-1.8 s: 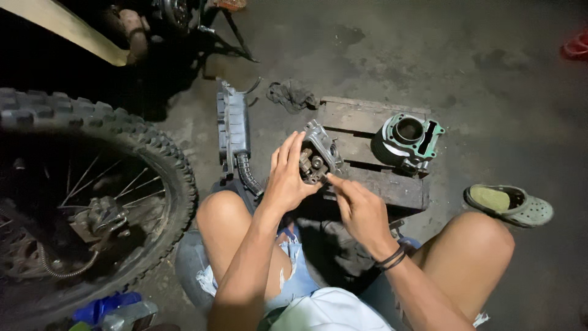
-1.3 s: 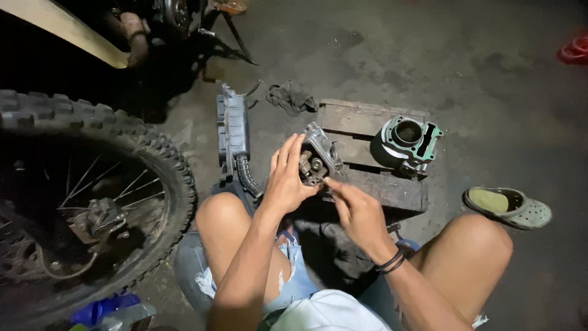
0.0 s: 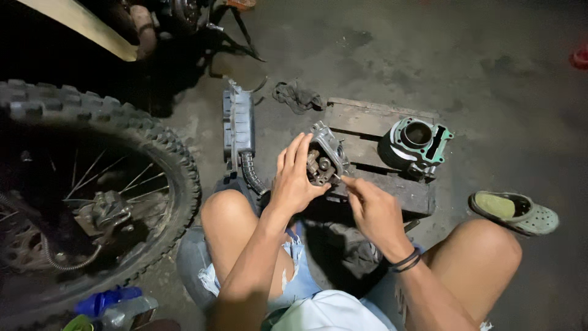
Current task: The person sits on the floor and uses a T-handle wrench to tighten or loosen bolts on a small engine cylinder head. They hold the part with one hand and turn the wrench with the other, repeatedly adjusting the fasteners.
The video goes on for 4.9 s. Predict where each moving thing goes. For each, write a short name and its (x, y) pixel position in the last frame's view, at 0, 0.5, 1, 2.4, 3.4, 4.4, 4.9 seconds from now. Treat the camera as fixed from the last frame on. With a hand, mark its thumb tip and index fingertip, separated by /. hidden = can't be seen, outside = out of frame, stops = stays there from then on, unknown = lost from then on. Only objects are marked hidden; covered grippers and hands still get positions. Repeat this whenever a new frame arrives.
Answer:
silver engine cylinder head: (325, 158) (327, 159) (330, 160) (339, 170) stops
metal T-handle wrench: (340, 178) (337, 181) (335, 191) (355, 196) (350, 196) stops
left hand: (327, 189)/(310, 135) (326, 188)/(314, 136) (327, 193)/(318, 139) (324, 203)/(347, 155) (325, 199)/(340, 148) stops
right hand: (352, 190)/(342, 182) (351, 197)/(346, 194) (351, 203)/(342, 197) (366, 207)/(366, 209) (362, 207)/(359, 205) stops

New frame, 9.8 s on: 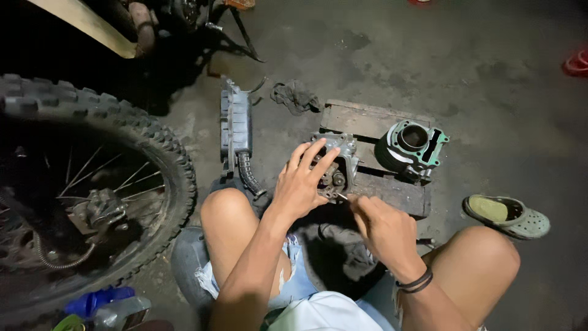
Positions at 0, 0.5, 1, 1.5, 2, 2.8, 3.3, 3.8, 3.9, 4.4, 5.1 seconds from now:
silver engine cylinder head: (335, 168) (336, 168) (333, 166) (339, 171) (341, 170) (350, 171) stops
metal T-handle wrench: (344, 198) (345, 196) (352, 193) (343, 205) (367, 206) (368, 203) (366, 200) (365, 201) (364, 201) (365, 200) (363, 206)
left hand: (322, 200)/(337, 148) (323, 201)/(338, 148) (324, 197)/(333, 145) (328, 201)/(346, 157) (333, 201)/(343, 155) (336, 204)/(356, 167) stops
right hand: (356, 210)/(360, 214) (357, 206)/(358, 210) (360, 202)/(358, 200) (354, 214)/(353, 210) (377, 211)/(386, 220) (377, 208)/(385, 216) (373, 206)/(382, 209) (373, 207)/(384, 211) (372, 207)/(384, 210) (372, 206)/(384, 210) (371, 211)/(384, 217)

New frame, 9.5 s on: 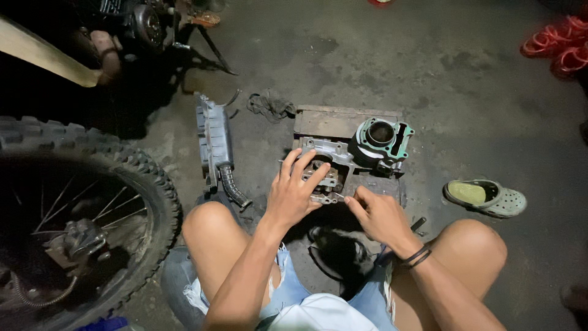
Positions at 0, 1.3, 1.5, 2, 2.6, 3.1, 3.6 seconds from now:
right hand: (349, 198)/(360, 210) (348, 210)/(359, 218) (355, 200)/(355, 200) (349, 200)/(350, 206) stops

